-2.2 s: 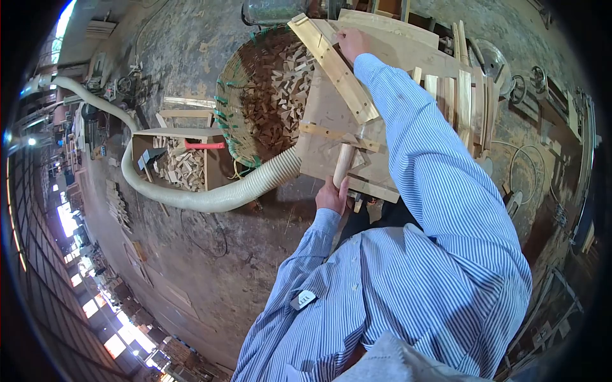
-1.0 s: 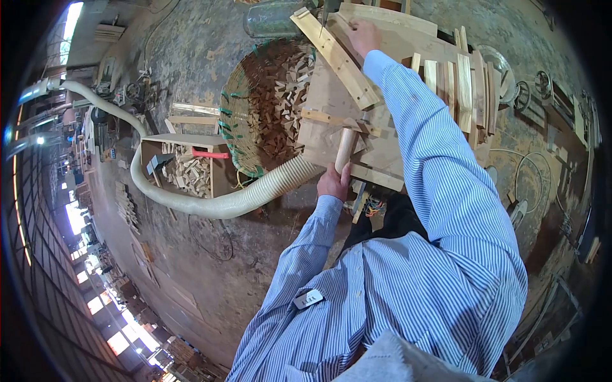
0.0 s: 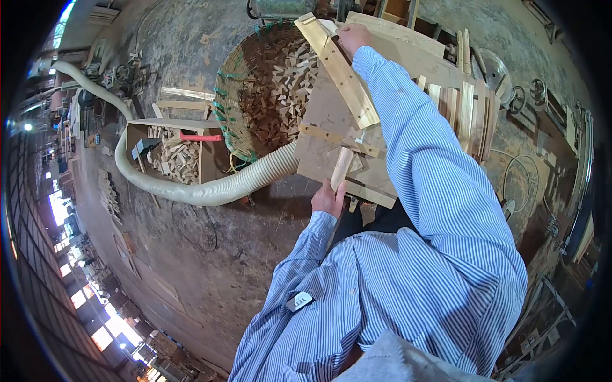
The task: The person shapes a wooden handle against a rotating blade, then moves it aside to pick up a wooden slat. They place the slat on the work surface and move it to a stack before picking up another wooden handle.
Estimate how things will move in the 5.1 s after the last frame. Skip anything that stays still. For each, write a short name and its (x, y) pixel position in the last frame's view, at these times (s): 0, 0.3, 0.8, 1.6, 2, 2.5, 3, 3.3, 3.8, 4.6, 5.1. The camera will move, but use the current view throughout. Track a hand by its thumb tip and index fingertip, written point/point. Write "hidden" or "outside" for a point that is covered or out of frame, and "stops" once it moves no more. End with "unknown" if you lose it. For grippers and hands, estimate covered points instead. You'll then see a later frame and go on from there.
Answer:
wooden saw sled with round handle: (368, 124) (369, 119) (375, 98) (376, 101) (372, 116) (369, 131) (367, 130) (362, 132) (369, 130) stops
short wooden slat: (332, 31) (334, 26) (342, 9) (350, 18) (344, 25) (365, 67) (388, 66) (225, 110) hidden hidden hidden
tan wooden slat: (421, 82) (421, 82) (421, 82) (421, 82) (421, 82) (421, 82) (421, 82) (421, 82) (421, 82) (392, 90) (355, 61)
left hand: (343, 183)/(332, 187) (345, 179)/(333, 182) (352, 157)/(340, 162) (349, 161)/(338, 164) (345, 178)/(333, 181) (341, 189)/(331, 193) (342, 191)/(330, 191) (340, 192)/(329, 192) (344, 192)/(333, 190) (333, 214)/(323, 211) (341, 191)/(330, 194)
right hand: (336, 31)/(339, 34) (338, 27)/(340, 30) (344, 12)/(346, 15) (354, 27)/(354, 25) (339, 35)/(337, 33) (361, 79)/(362, 71) (397, 54)/(391, 52) (255, 130)/(258, 109) (365, 149)/(376, 129) (392, 118)/(401, 116) (363, 81)/(365, 77)

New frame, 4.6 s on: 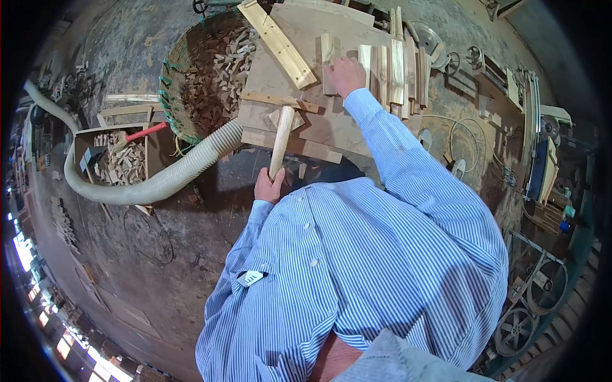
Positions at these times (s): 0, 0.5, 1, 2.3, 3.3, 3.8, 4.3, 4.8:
wooden saw sled with round handle: (309, 82) (308, 81) (308, 84) (315, 54) (310, 74) (310, 76) (312, 60) (314, 55)
tan wooden slat: (328, 61) (292, 40) (277, 29) (279, 7) (292, 27) (279, 19) (277, 11) (277, 4)
left hand: (283, 170)/(272, 172) (288, 145)/(277, 151) (288, 143)/(275, 147) (298, 103)/(284, 110) (291, 132)/(278, 139) (290, 132)/(278, 141) (295, 112)/(282, 119) (296, 106)/(282, 114)
right hand: (329, 68)/(337, 67) (300, 43)/(302, 41) (282, 27)/(284, 26) outside (300, 30)/(303, 32) (285, 17)/(288, 20) (293, 3)/(294, 5) outside/(296, 3)

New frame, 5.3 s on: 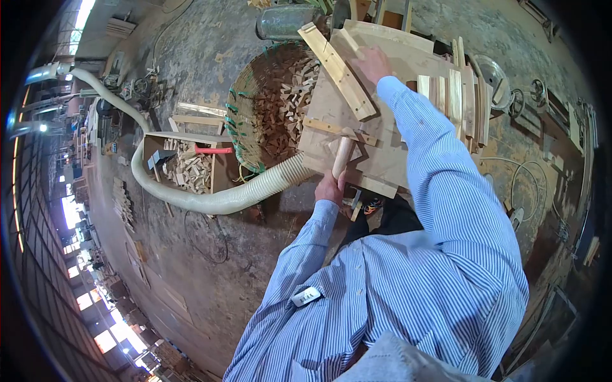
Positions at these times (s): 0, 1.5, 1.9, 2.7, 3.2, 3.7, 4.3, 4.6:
wooden saw sled with round handle: (368, 116) (370, 103) (370, 104) (363, 134) (365, 126) (370, 106) (370, 105) (367, 115)
tan wooden slat: (352, 44) (341, 34) (346, 38) (330, 56) (331, 47) (338, 31) (342, 35) (356, 36)
left hand: (345, 173)/(332, 177) (349, 156)/(337, 161) (348, 160)/(336, 165) (338, 193)/(327, 195) (341, 184)/(330, 186) (347, 161)/(336, 163) (347, 162)/(335, 165) (344, 174)/(332, 178)
right hand: (357, 57)/(362, 49) (348, 36)/(348, 37) (349, 42)/(351, 41) (334, 60)/(338, 62) (334, 50)/(339, 52) (340, 33)/(343, 34) (344, 38)/(347, 39) (355, 46)/(359, 42)

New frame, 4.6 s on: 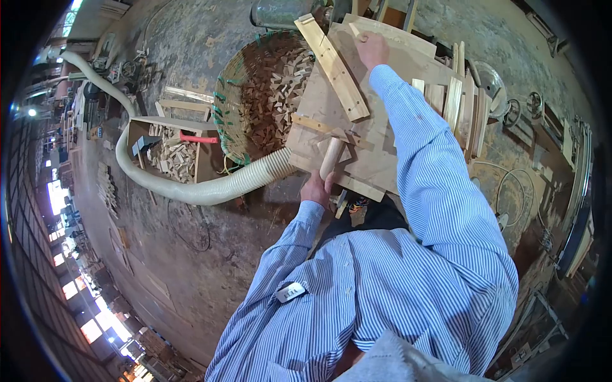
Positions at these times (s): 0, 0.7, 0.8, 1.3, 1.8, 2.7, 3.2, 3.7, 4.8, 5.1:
wooden saw sled with round handle: (361, 116) (351, 137) (351, 137) (353, 130) (362, 107) (361, 115) (350, 137) (344, 144) (351, 148) (351, 148)
tan wooden slat: (357, 32) (326, 50) (324, 47) (324, 40) (330, 23) (334, 36) (341, 60) hidden hidden hidden
pale wooden slat: hidden hidden hidden hidden hidden (394, 149) (394, 149) (394, 149) (377, 145) (377, 143)
left hand: (332, 175)/(319, 178) (324, 195)/(313, 196) (324, 196)/(314, 195) (326, 190)/(316, 188) (335, 168)/(323, 163) (331, 175)/(319, 177) (325, 195)/(314, 194) (321, 202)/(311, 201) (291, 227)/(288, 229) (289, 217)/(288, 218)
right hand: (354, 42)/(359, 39) (330, 54)/(333, 56) (327, 50)/(330, 52) (327, 41)/(329, 44) (335, 22)/(336, 28) (338, 43)/(339, 37) (340, 64)/(349, 61) (229, 175)/(232, 154) (367, 179)/(376, 163) (371, 176)/(379, 168)

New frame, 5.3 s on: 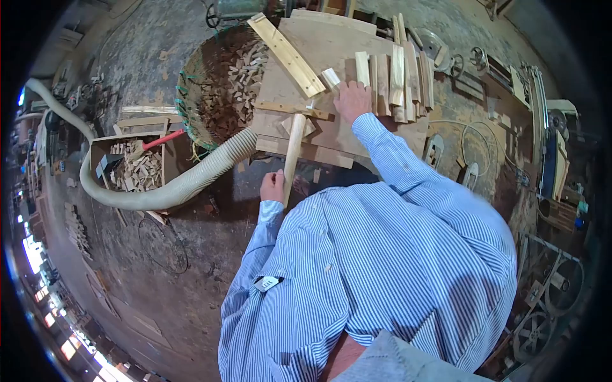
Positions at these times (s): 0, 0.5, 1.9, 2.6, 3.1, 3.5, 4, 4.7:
wooden saw sled with round handle: (319, 90) (318, 89) (318, 83) (325, 57) (327, 53) (323, 69) (318, 84) (322, 68)
pale wooden slat: (332, 80) (300, 47) (284, 29) (290, 9) (293, 8) (297, 13) (283, 31) (284, 16)
left hand: (279, 171)/(278, 175) (297, 154)/(289, 163) (305, 142)/(291, 148) (311, 109)/(297, 116) (311, 104)/(297, 111) (307, 125)/(294, 130) (305, 142)/(291, 147) (308, 124)/(294, 130)
right hand: (340, 97)/(344, 90) (306, 56)/(310, 51) (289, 32)/(292, 33) (297, 11)/(299, 13) (300, 11)/(302, 10) (301, 18)/(305, 14) (290, 33)/(296, 35) (291, 16)/(295, 18)

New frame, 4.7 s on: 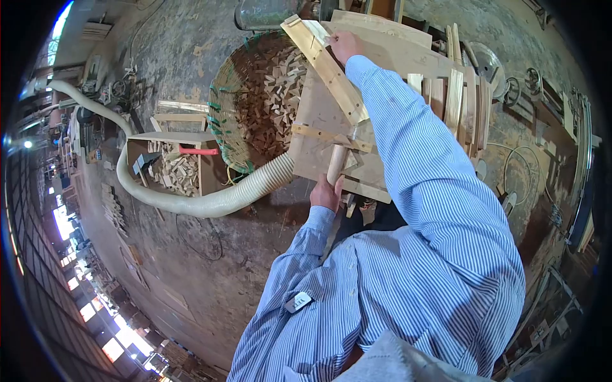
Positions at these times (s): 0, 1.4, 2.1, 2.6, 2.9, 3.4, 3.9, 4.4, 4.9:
wooden saw sled with round handle: (361, 119) (359, 136) (354, 140) (362, 109) (367, 93) (370, 95) (360, 119) (353, 142) (346, 157)
pale wooden slat: (319, 32) (327, 49) (312, 42) (318, 22) (323, 12) (332, 21) (332, 34) (169, 176) hidden
left hand: (342, 178)/(328, 181) (339, 190)/(325, 191) (337, 196)/(323, 197) (344, 171)/(330, 172) (348, 157)/(334, 160) (348, 160)/(333, 162) (342, 178)/(330, 179) (337, 195)/(325, 191) (311, 229)/(320, 227)
right hand: (326, 38)/(332, 40) (333, 56)/(340, 54) (319, 44)/(323, 46) (323, 23)/(327, 26) (326, 14)/(327, 16) (338, 22)/(346, 26) (331, 45)/(336, 42) (245, 192)/(239, 179) (336, 205)/(332, 187)

